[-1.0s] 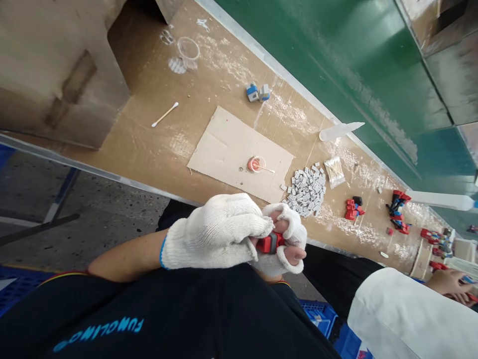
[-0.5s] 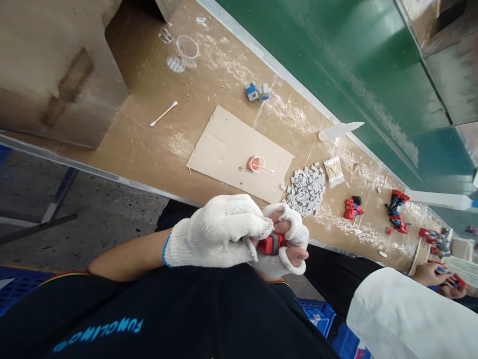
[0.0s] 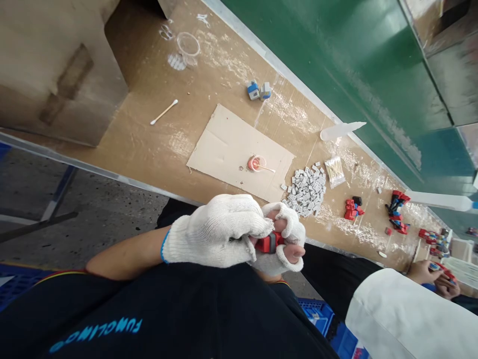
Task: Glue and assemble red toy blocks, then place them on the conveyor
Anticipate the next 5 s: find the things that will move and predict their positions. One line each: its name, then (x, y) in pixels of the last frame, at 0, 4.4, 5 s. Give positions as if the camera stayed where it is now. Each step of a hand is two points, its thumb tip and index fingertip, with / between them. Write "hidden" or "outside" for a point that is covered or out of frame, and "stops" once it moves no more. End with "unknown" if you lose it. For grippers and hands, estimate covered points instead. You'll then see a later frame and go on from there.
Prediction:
red toy block: (269, 242) (249, 195) (225, 143)
left hand: (256, 231)/(252, 247) (249, 207)/(259, 181) (228, 157)/(227, 137)
right hand: (303, 248)/(263, 234) (248, 199)/(239, 191) (290, 169)/(290, 172)

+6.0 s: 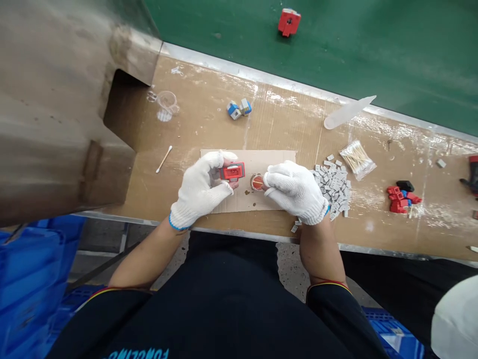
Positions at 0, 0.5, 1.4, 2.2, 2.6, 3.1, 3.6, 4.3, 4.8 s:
red toy block: (232, 172) (234, 179) (248, 186) (249, 188) (248, 190) (247, 190) (244, 188) stops
left hand: (235, 184)/(232, 164) (238, 190)/(234, 174) (255, 200)/(248, 180) (255, 204)/(251, 182) (255, 205)/(244, 188) (254, 203)/(247, 188) (251, 199)/(246, 183) (249, 194)/(245, 179) (249, 195)/(245, 181)
right hand: (266, 184)/(268, 191) (272, 179)/(280, 189) (268, 186)/(275, 197) (266, 184)/(271, 194) (266, 188)/(271, 195) (265, 186)/(271, 194) (268, 180)/(272, 194) (266, 186)/(277, 197) (267, 187)/(277, 199)

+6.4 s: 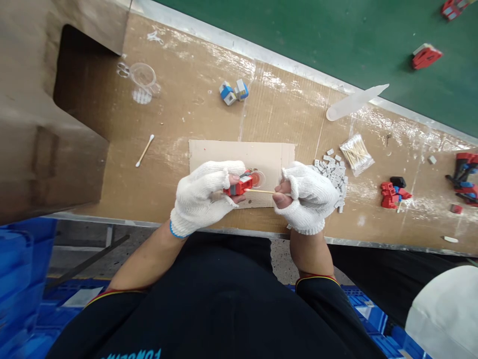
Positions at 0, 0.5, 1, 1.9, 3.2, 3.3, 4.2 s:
right hand: (262, 194)/(273, 202) (264, 192)/(276, 201) (266, 183)/(281, 197) (265, 191)/(276, 204) (266, 191)/(274, 200) (267, 190)/(274, 199) (279, 189)/(281, 202)

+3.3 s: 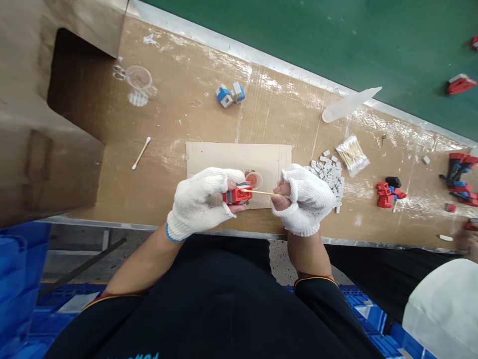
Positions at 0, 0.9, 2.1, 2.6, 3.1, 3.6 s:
red toy block: (238, 194) (236, 195) (205, 165) (200, 165) (191, 193) (233, 235)
left hand: (243, 211)/(239, 188) (243, 209)/(239, 194) (213, 178)/(195, 158) (201, 175)/(189, 156) (199, 207)/(185, 186) (233, 276)/(236, 233)
right hand: (263, 192)/(271, 201) (276, 190)/(278, 203) (278, 188)/(275, 183) (292, 104)/(299, 112) (294, 114)/(287, 113) unknown

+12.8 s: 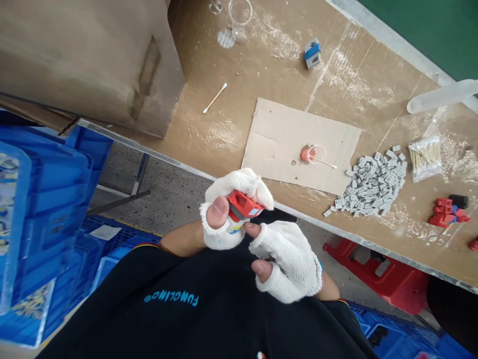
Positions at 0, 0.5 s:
left hand: (217, 187)/(253, 204) (202, 196)/(252, 211)

